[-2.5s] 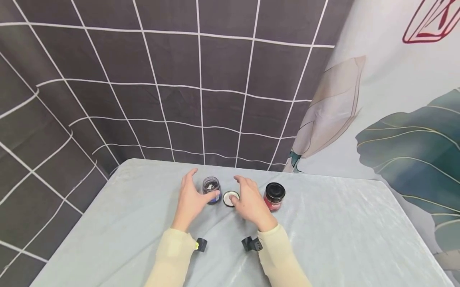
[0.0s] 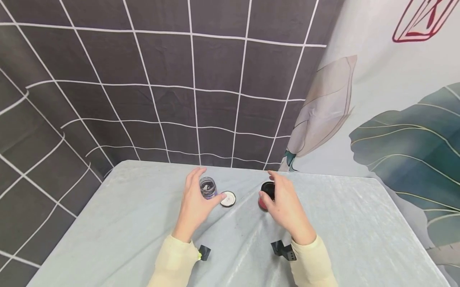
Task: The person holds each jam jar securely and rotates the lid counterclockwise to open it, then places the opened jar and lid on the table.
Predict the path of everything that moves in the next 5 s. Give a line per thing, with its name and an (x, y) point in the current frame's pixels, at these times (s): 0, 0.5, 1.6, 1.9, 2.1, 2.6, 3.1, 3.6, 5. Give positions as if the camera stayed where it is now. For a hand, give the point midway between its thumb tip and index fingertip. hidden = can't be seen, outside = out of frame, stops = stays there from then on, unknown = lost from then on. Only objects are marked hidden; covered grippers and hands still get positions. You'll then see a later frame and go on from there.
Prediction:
left hand: (218, 182) (226, 185) (251, 190) (257, 191) (260, 193) (266, 195) (268, 197) (268, 198) (271, 198)

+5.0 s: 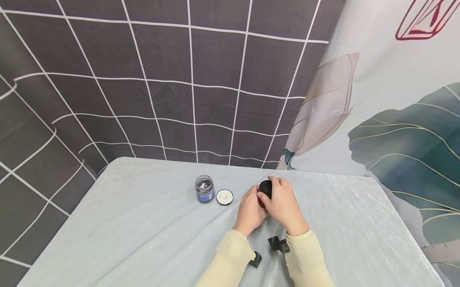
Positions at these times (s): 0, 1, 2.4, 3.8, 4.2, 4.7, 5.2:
red-labeled glass jam jar: (264, 198) (263, 198) (257, 194) (255, 195) stops
left hand: (269, 196) (267, 195) (263, 193) (261, 193) stops
right hand: (269, 186) (268, 186) (263, 184) (260, 184) stops

